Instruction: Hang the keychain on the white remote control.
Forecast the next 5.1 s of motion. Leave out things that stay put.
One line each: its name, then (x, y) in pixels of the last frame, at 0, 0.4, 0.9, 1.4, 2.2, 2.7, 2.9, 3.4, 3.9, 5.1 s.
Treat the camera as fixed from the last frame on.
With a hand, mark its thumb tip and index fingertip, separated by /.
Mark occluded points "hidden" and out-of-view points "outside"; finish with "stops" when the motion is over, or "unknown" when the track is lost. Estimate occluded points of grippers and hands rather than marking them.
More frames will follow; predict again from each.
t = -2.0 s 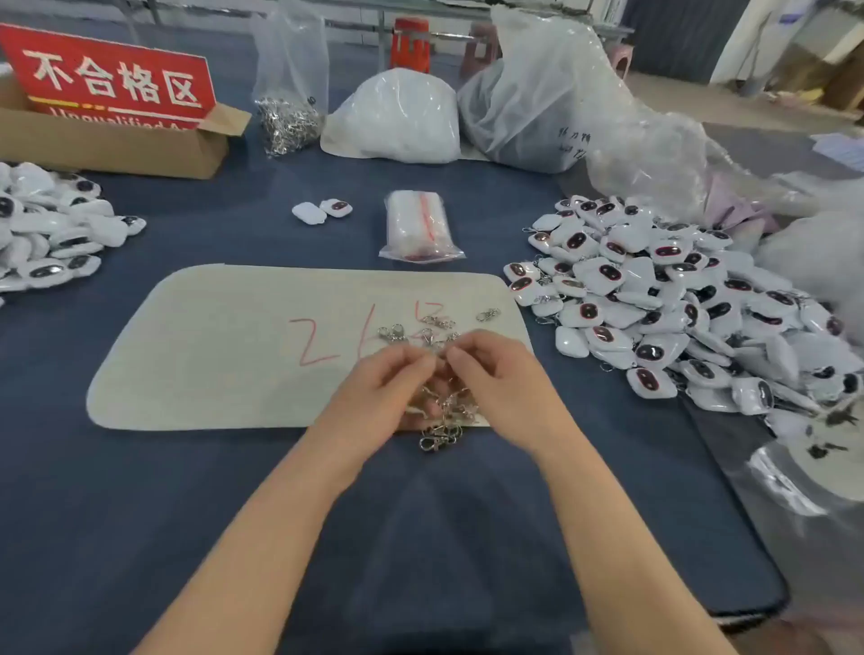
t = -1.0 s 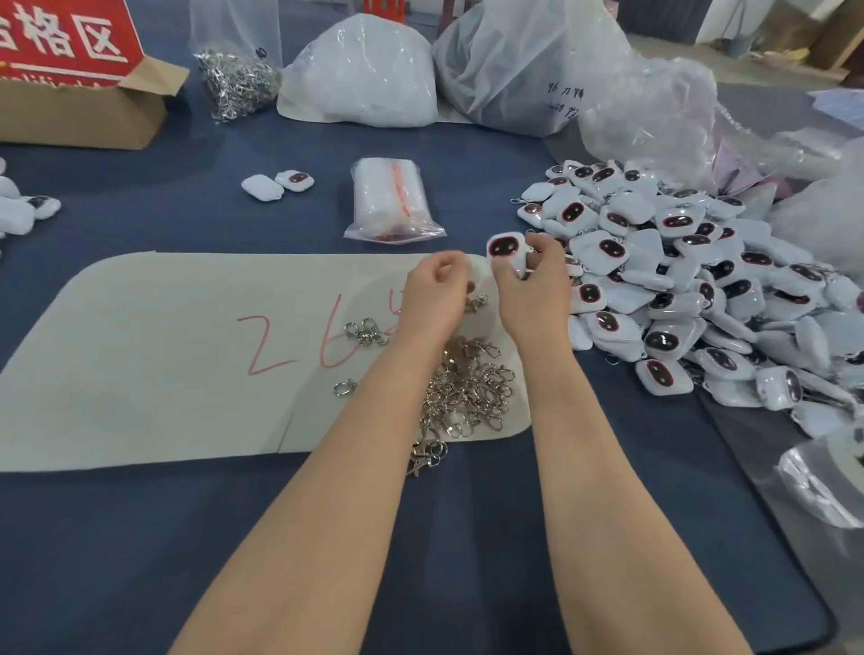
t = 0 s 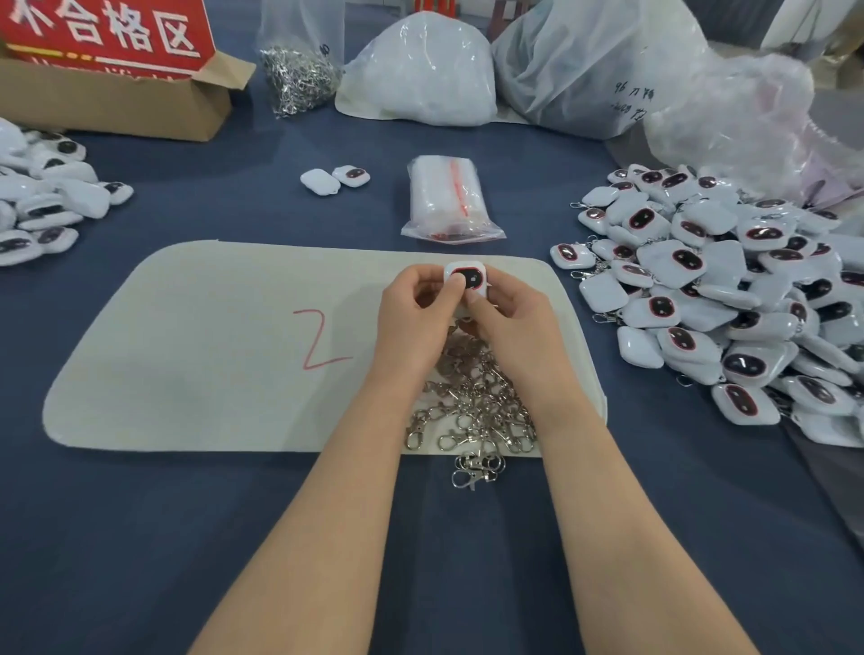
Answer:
white remote control with keychain: (466, 278) (460, 279) (473, 279) (473, 278) (437, 308) stops
pack of small zip bags: (450, 200) (450, 200) (450, 200) (450, 200) (445, 188) (442, 188) (437, 189) (435, 190) (449, 200) (480, 200)
left hand: (457, 273)/(456, 273) (452, 271)/(454, 269) (456, 274)/(472, 263) (459, 273)/(472, 261) (435, 227)/(429, 208) (439, 205)/(445, 208) (436, 215)/(442, 217) (442, 214)/(444, 215) (436, 214)/(437, 214) (467, 232)/(456, 206)
right hand: (467, 292)/(452, 268) (465, 295)/(448, 269) (478, 282)/(463, 275) (481, 280)/(465, 272) (467, 231)/(450, 222) (456, 222)/(458, 220) (458, 229)/(459, 226) (453, 227)/(446, 236) (489, 225)/(484, 227) (488, 228)/(500, 234)

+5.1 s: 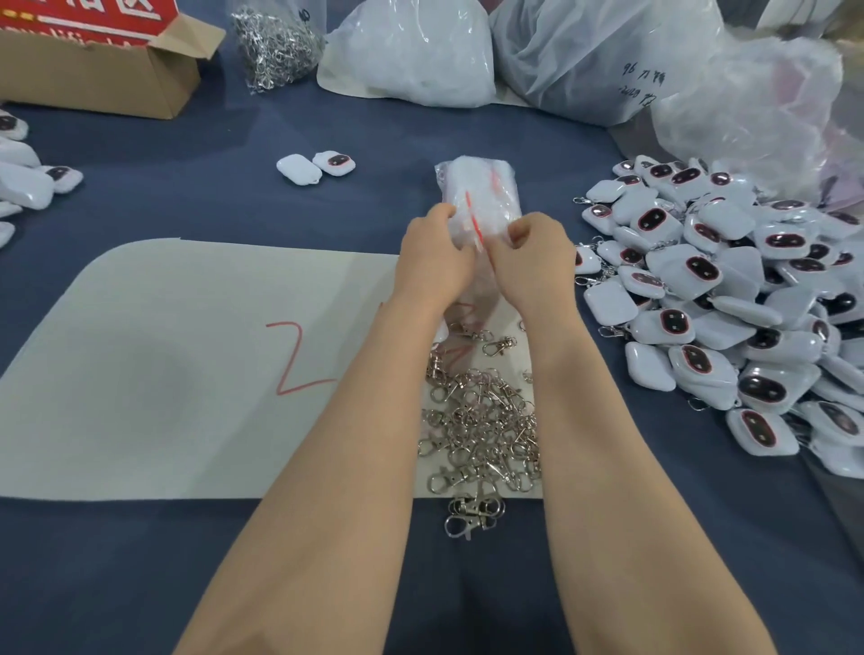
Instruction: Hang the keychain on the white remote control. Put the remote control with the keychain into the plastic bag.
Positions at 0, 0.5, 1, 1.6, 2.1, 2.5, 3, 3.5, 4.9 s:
white remote control with keychain: (441, 328) (441, 328) (441, 328) (441, 328) (441, 328) (441, 328) (441, 328) (439, 299) (454, 279)
clear zip bag with red seal: (475, 236) (506, 196) (456, 176) (407, 271) (312, 260) (340, 270) (383, 302) (279, 325) (286, 323)
left hand: (463, 233)/(451, 202) (456, 217)/(447, 206) (337, 129)/(441, 176) (340, 241)/(324, 252) (418, 255)/(414, 254) (417, 270)/(426, 277) (364, 259)/(373, 253) (369, 294)/(360, 262) (380, 291)/(368, 264)
right hand: (486, 229)/(499, 236) (535, 183)/(513, 177) (561, 183)/(531, 205) (505, 272)/(479, 281) (431, 281)/(404, 264) (423, 266)/(418, 275) (478, 265)/(469, 278) (430, 288)/(450, 278) (442, 297)/(427, 259)

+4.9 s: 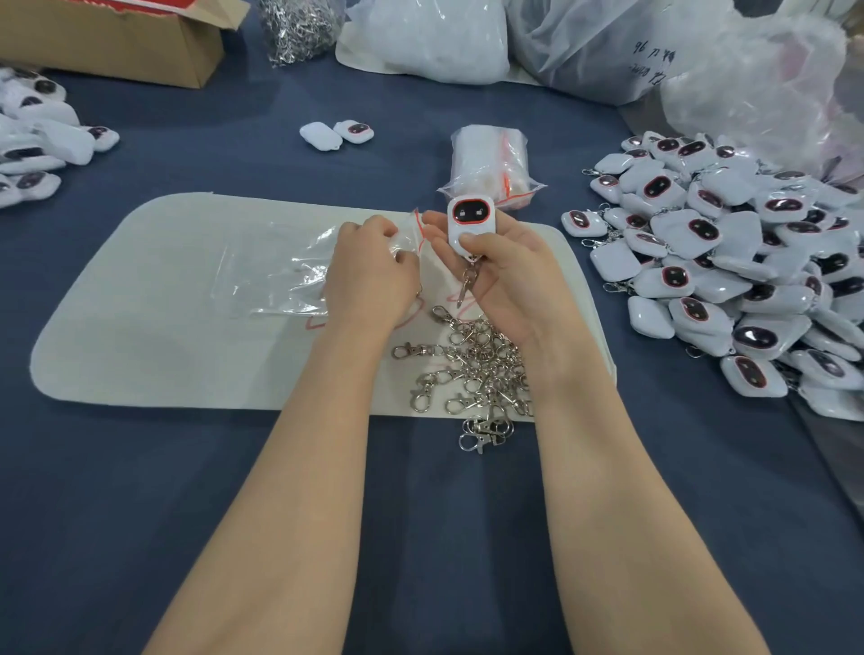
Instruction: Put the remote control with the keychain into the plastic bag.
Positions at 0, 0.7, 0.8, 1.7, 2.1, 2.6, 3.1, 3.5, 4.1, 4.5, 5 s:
white remote control with keychain: (471, 224) (443, 225) (439, 231) (353, 283) (299, 315) (235, 306) (279, 278) stops
white remote control with keychain: (614, 261) (614, 261) (614, 261) (614, 261) (614, 261) (595, 244) (574, 226) (447, 232) stops
clear zip bag with red seal: (313, 267) (319, 280) (315, 281) (358, 198) (322, 260) (273, 265) (319, 259) (328, 256) stops
left hand: (400, 242)/(388, 219) (401, 247)/(400, 235) (394, 234)/(394, 223) (310, 157)/(323, 148) (391, 162)/(386, 134) (329, 233)/(317, 196) (412, 245)/(402, 229) (437, 224)/(438, 226) (425, 219)/(430, 220) (422, 216)/(426, 219) (423, 218)/(421, 212)
right hand: (458, 245)/(445, 210) (427, 231)/(444, 224) (417, 237)/(434, 241) (431, 196)/(418, 178) (420, 213)/(390, 242) (583, 269)/(606, 231) (600, 214)/(589, 207) (451, 243)/(439, 223) (435, 254)/(442, 224) (445, 249)/(437, 219) (442, 240)/(436, 216)

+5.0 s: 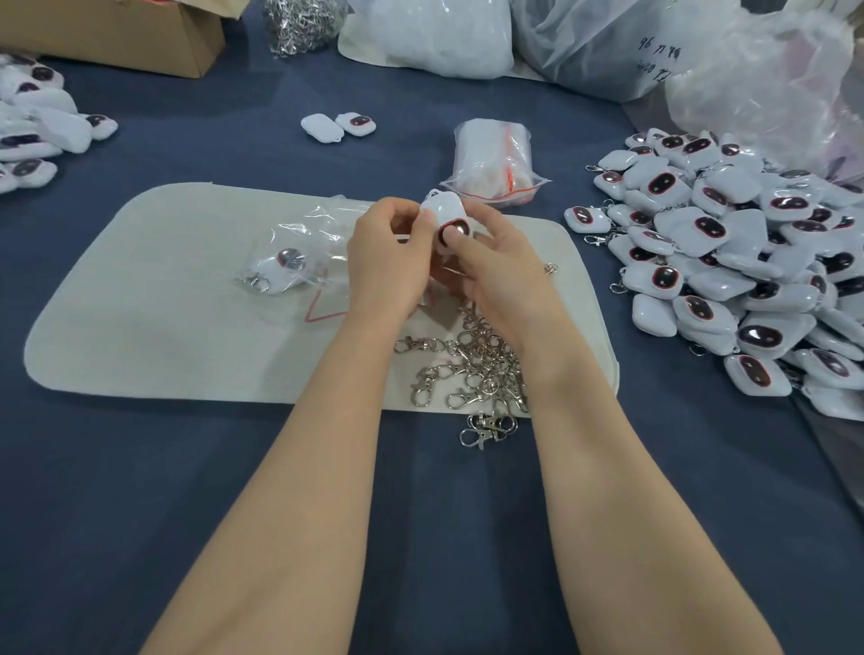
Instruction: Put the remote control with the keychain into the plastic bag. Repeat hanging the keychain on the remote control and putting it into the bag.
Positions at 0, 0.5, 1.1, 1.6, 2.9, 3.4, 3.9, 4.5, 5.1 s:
white remote control with keychain: (281, 269) (281, 269) (281, 269) (281, 269) (299, 261) (271, 266) (243, 271) (265, 267) (265, 267)
white remote control with keychain: (447, 221) (458, 207) (459, 209) (484, 204) (418, 208) (347, 245) (278, 281) (311, 280) (311, 280)
white remote control with keychain: (653, 278) (653, 278) (653, 278) (653, 278) (653, 278) (653, 278) (653, 278) (656, 279) (575, 256)
clear zip bag with red seal: (328, 247) (328, 247) (328, 247) (319, 248) (341, 240) (351, 102) (319, 259) (339, 268) (336, 269)
left hand: (425, 211)/(424, 204) (442, 206)/(435, 223) (444, 210)/(432, 226) (403, 224)/(395, 221) (403, 191)/(407, 179) (305, 52)/(304, 38) (415, 206)/(399, 190) (440, 252)/(422, 242) (449, 249)/(423, 244)
right hand: (445, 233)/(439, 209) (475, 220)/(472, 193) (467, 225)/(473, 199) (489, 205)/(506, 190) (431, 219)/(413, 225) (371, 118)/(356, 81) (390, 186)/(375, 165) (579, 270)/(594, 243) (626, 234)/(615, 211)

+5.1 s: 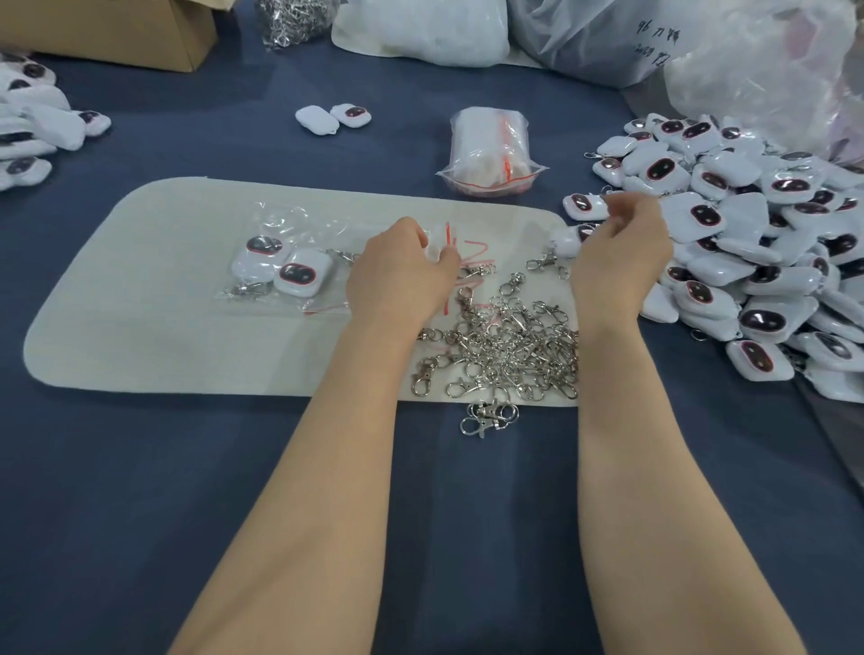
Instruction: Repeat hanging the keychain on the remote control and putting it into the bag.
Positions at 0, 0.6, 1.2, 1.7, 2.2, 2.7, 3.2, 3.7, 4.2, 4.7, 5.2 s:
white remote control with keychain: (574, 240) (502, 194) (449, 205) (447, 204) (455, 207) (446, 205) (504, 192) (456, 218) (426, 210) (374, 227) (320, 244)
clear zip bag with red seal: (333, 261) (339, 264) (339, 264) (339, 264) (339, 264) (339, 264) (337, 263) (336, 262) (335, 256) (324, 212) (343, 259)
left hand: (447, 239)/(421, 235) (450, 200)/(448, 203) (441, 194)/(435, 196) (436, 197)/(433, 194) (444, 199)/(445, 193) (430, 197)/(431, 189) (452, 249)/(422, 229) (413, 227)/(412, 213) (415, 198)/(414, 188) (355, 141)/(355, 119) (434, 226)/(422, 210)
right hand: (625, 220)/(615, 197) (484, 216)/(513, 172) (458, 228)/(453, 193) (459, 216)/(450, 192) (460, 209)/(456, 201) (447, 219)/(448, 197) (499, 196)/(522, 181) (440, 219)/(472, 201) (425, 242)/(409, 227) (394, 212)/(368, 190) (565, 255)/(585, 241)

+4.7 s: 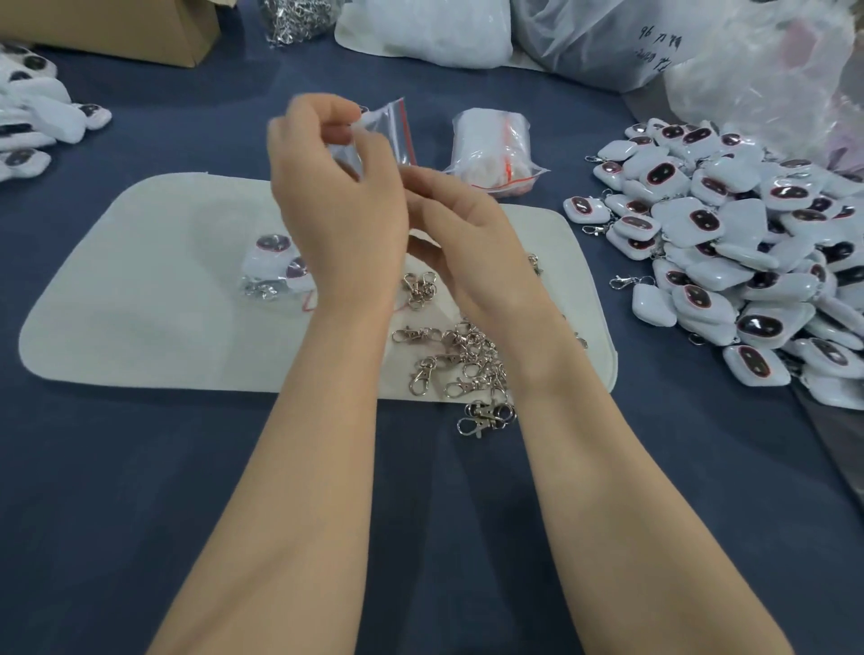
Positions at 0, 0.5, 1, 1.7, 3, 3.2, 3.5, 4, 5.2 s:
white remote control with keychain: (375, 225) (320, 241) stops
white remote control with keychain: (653, 305) (653, 305) (650, 299) (587, 200) (474, 195) (477, 195) (481, 194) (497, 204) (486, 198)
clear zip bag with red seal: (324, 209) (343, 257) stops
left hand: (357, 139)/(357, 117) (434, 225)/(422, 210) (437, 222)/(426, 212) (446, 222)/(436, 214) (448, 200)/(456, 201) (459, 203)/(467, 193) (449, 203)/(446, 183) (470, 213)/(471, 214) (457, 213)/(458, 208)
right hand: (394, 211)/(369, 188) (564, 257)/(584, 243) (574, 262)/(579, 240) (570, 195)/(593, 168) (492, 200)/(487, 182) (474, 184)/(465, 188) (483, 210)/(490, 182) (482, 194)/(484, 185) (469, 216)/(478, 183)

